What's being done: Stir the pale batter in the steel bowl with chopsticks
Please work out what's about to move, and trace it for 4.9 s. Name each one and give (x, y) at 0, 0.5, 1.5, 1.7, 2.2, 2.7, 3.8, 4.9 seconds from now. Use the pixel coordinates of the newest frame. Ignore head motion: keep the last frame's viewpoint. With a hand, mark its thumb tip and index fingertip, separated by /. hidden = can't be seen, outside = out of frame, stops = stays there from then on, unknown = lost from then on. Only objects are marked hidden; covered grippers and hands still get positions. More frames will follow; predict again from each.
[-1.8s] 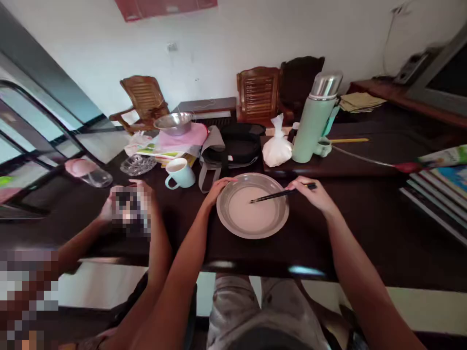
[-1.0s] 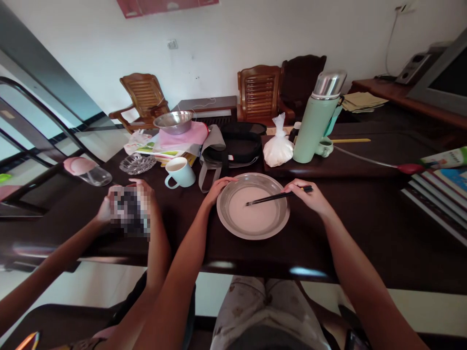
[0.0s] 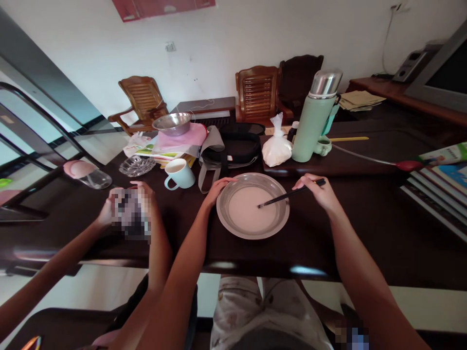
pair of black chopsticks: (290, 193) (286, 200) (278, 195) (287, 200) (278, 202) (276, 198) (282, 202) (286, 194)
right hand: (298, 179)/(296, 190) (294, 182)/(292, 193) (290, 185)/(286, 193) (294, 182)/(293, 193) (288, 187)/(286, 196) (287, 186)/(285, 194) (289, 185)/(288, 196) (294, 181)/(292, 190)

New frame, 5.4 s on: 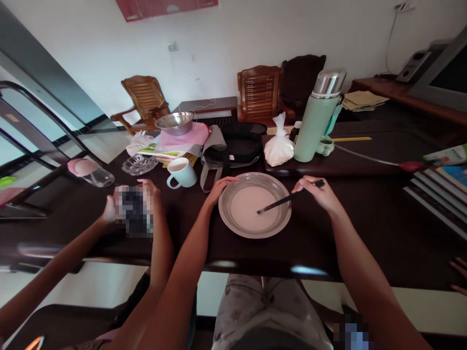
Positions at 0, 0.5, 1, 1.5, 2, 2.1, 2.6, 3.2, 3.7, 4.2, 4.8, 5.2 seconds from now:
pair of black chopsticks: (290, 197) (287, 200) (285, 202) (280, 198) (278, 196) (286, 192) (291, 191) (291, 198) (285, 201) (279, 199) (287, 191) (281, 193)
right hand: (297, 182)/(296, 192) (293, 184)/(292, 194) (293, 186)/(291, 196) (291, 185)/(288, 194) (290, 185)/(287, 193) (297, 180)/(293, 189) (299, 179)/(296, 188) (298, 182)/(296, 192) (294, 186)/(291, 195) (290, 187)/(287, 195) (297, 181)/(294, 190) (293, 183)/(289, 191)

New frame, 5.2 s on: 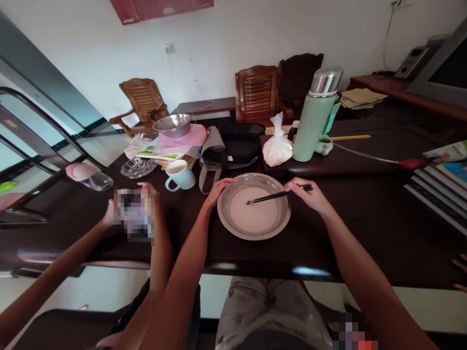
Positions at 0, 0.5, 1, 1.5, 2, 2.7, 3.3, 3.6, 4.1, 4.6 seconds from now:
pair of black chopsticks: (279, 194) (288, 194) (291, 199) (287, 202) (281, 202) (291, 194) (282, 202) (291, 197) (286, 200) (279, 203)
right hand: (290, 185)/(286, 192) (297, 182)/(294, 191) (296, 183)/(295, 194) (294, 185)/(292, 196) (291, 187)/(287, 196) (298, 180)/(296, 190) (292, 186)/(289, 196) (299, 179)/(297, 191) (293, 183)/(291, 194) (290, 187)/(287, 196)

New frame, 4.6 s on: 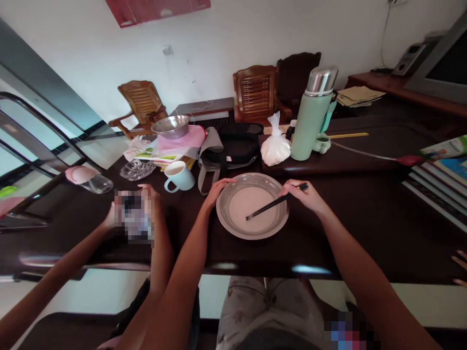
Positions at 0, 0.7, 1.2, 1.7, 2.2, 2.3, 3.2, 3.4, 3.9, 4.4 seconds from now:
pair of black chopsticks: (277, 202) (290, 194) (288, 200) (277, 201) (273, 200) (276, 194) (272, 197) (290, 194) (292, 197) (285, 201)
right hand: (287, 186)/(284, 195) (295, 178)/(294, 189) (294, 181)/(293, 193) (286, 186)/(284, 195) (284, 187)/(280, 195) (285, 185)/(282, 192) (282, 188)/(279, 194) (297, 178)/(295, 189) (298, 178)/(296, 190) (292, 183)/(290, 194)

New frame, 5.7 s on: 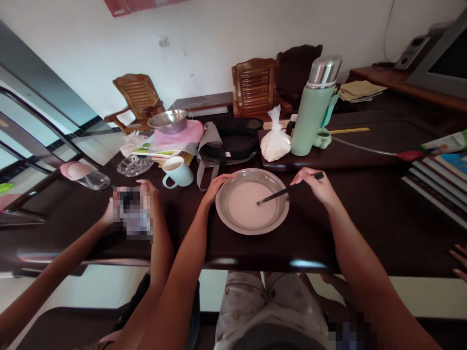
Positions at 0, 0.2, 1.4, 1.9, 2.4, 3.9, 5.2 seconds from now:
pair of black chopsticks: (290, 189) (274, 194) (284, 197) (276, 199) (270, 196) (290, 191) (285, 195)
right hand: (296, 173)/(295, 184) (285, 182)/(282, 190) (290, 180)/(289, 191) (286, 183)/(284, 192) (281, 186)/(278, 192) (300, 173)/(297, 187) (294, 179)/(290, 191)

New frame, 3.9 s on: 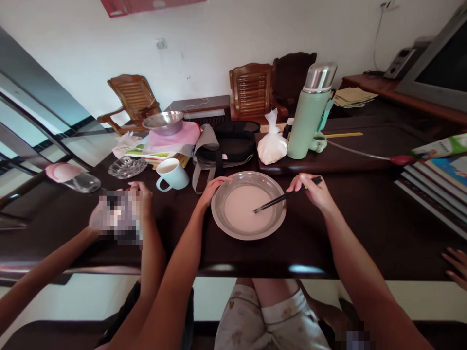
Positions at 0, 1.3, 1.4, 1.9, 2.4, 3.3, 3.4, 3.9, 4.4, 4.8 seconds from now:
pair of black chopsticks: (287, 195) (283, 199) (272, 199) (279, 194) (292, 196) (281, 200) (280, 194) (293, 195) (282, 201) (281, 200)
right hand: (298, 177)/(295, 192) (291, 183)/(288, 195) (284, 190)/(280, 197) (289, 185)/(285, 194) (297, 180)/(295, 194) (292, 186)/(289, 197) (293, 185)/(289, 194) (299, 180)/(295, 193) (288, 191)/(289, 196) (292, 186)/(289, 197)

